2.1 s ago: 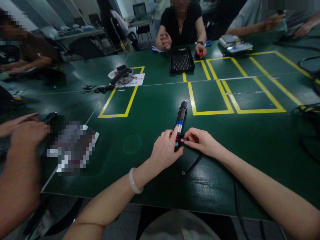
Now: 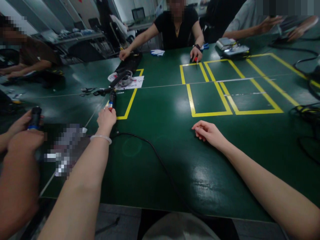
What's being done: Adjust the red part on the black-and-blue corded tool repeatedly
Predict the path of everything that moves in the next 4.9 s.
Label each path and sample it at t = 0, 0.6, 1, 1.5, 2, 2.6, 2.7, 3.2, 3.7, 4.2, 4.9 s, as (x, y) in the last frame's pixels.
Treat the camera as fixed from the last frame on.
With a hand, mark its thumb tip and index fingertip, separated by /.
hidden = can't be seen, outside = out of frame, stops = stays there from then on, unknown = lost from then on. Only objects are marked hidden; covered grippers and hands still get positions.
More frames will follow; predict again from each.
black-and-blue corded electric screwdriver: (111, 104) (133, 113) (164, 120) (179, 125) (179, 125) (179, 125) (180, 125) (179, 125) (180, 125) (161, 119) (116, 108)
left hand: (114, 110)/(108, 110) (137, 121)/(131, 118) (168, 134)/(162, 124) (184, 147)/(178, 128) (182, 147)/(177, 128) (182, 147)/(177, 128) (182, 147)/(177, 128) (186, 144)/(179, 126) (183, 142)/(178, 126) (164, 133)/(159, 120) (122, 115)/(115, 112)
right hand: (194, 129)/(193, 130) (193, 129)/(192, 130) (184, 138)/(179, 135) (183, 134)/(187, 138) (184, 141)/(185, 138) (183, 142)/(187, 139) (183, 141)/(187, 140) (183, 140)/(187, 141) (191, 132)/(190, 133) (196, 127)/(194, 130) (195, 127)/(194, 130)

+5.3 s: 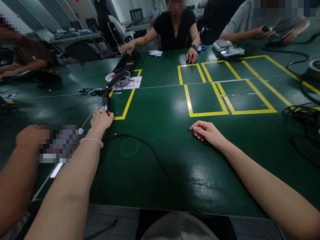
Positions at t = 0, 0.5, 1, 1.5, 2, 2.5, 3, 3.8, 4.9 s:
black-and-blue corded electric screwdriver: (105, 105) (107, 105) (136, 115) (172, 122) (177, 124) (177, 123) (177, 123) (178, 123) (125, 110)
left hand: (114, 111)/(102, 109) (111, 111)/(105, 113) (139, 125)/(133, 118) (177, 135)/(171, 123) (181, 143)/(175, 125) (180, 142)/(174, 125) (181, 142)/(175, 125) (183, 140)/(177, 125) (129, 120)/(123, 113)
right hand: (192, 128)/(191, 130) (191, 128)/(190, 131) (191, 128)/(189, 131) (181, 139)/(176, 133) (183, 132)/(186, 136) (181, 138)/(183, 137) (180, 139)/(184, 137) (182, 138)/(185, 138) (194, 126)/(193, 128)

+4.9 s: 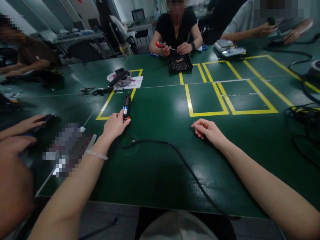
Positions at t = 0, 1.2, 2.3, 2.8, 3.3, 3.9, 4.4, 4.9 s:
black-and-blue corded electric screwdriver: (126, 109) (119, 108) (179, 122) stops
left hand: (130, 119)/(124, 112) (121, 115)/(118, 115) (182, 137)/(177, 125) (183, 142)/(178, 125) (183, 142)/(177, 125) (183, 142)/(177, 125) (183, 142)/(177, 125) (185, 139)/(178, 123)
right hand: (193, 125)/(193, 128) (191, 126)/(191, 129) (181, 136)/(181, 135) (184, 131)/(188, 134) (184, 136)/(185, 136) stops

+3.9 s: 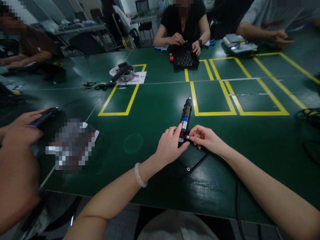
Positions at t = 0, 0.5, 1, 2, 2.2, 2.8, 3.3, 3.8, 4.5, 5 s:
black-and-blue corded electric screwdriver: (185, 121) (185, 121) (185, 121) (152, 114) (133, 108) (109, 100) (112, 99) (141, 110) (180, 121) (181, 121)
left hand: (188, 143)/(182, 125) (188, 143)/(182, 125) (190, 139)/(183, 123) (154, 127)/(149, 115) (137, 118)/(131, 110) (114, 108)/(106, 106) (114, 106)/(108, 109) (144, 119)/(139, 118) (184, 134)/(181, 124) (191, 143)/(181, 126)
right hand: (189, 139)/(191, 136) (188, 139)/(192, 137) (189, 138)/(192, 137) (201, 125)/(200, 127) (201, 125)/(199, 128) (200, 126)/(198, 128) (199, 126)/(199, 129) (198, 126)/(196, 129) (193, 134)/(187, 125) (190, 136)/(191, 135)

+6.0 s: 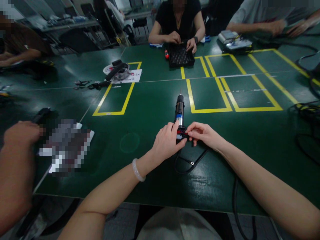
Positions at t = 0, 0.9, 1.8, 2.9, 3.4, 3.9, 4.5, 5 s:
black-and-blue corded electric screwdriver: (179, 118) (179, 118) (180, 118) (167, 116) (124, 105) (108, 100) (107, 99) (138, 109)
left hand: (184, 139)/(179, 122) (183, 139)/(179, 122) (179, 139)/(178, 122) (168, 133)/(164, 119) (128, 116)/(120, 108) (112, 109)/(105, 105) (110, 105)/(104, 106) (140, 119)/(135, 113)
right hand: (187, 134)/(188, 134) (186, 135)/(189, 133) (182, 136)/(185, 134) (201, 120)/(199, 122) (198, 123)/(196, 124) stops

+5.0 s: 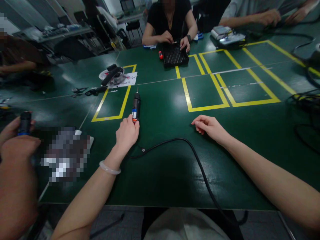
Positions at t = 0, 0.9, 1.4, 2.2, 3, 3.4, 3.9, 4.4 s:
black-and-blue corded electric screwdriver: (135, 111) (183, 118) (183, 117) (184, 117) (184, 117) (184, 118) (181, 118) (143, 112)
left hand: (138, 122)/(132, 116) (185, 138)/(180, 120) (183, 138)/(180, 121) (183, 139)/(181, 121) (184, 139)/(182, 120) (189, 136)/(182, 121) (184, 135)/(178, 119) (147, 124)/(141, 114)
right hand: (194, 123)/(193, 125) (187, 128)/(189, 130) (187, 135)/(187, 134) (186, 135)/(189, 133) (186, 135)/(190, 133) (186, 133)/(190, 133) (196, 127)/(197, 132) (194, 127)/(196, 132)

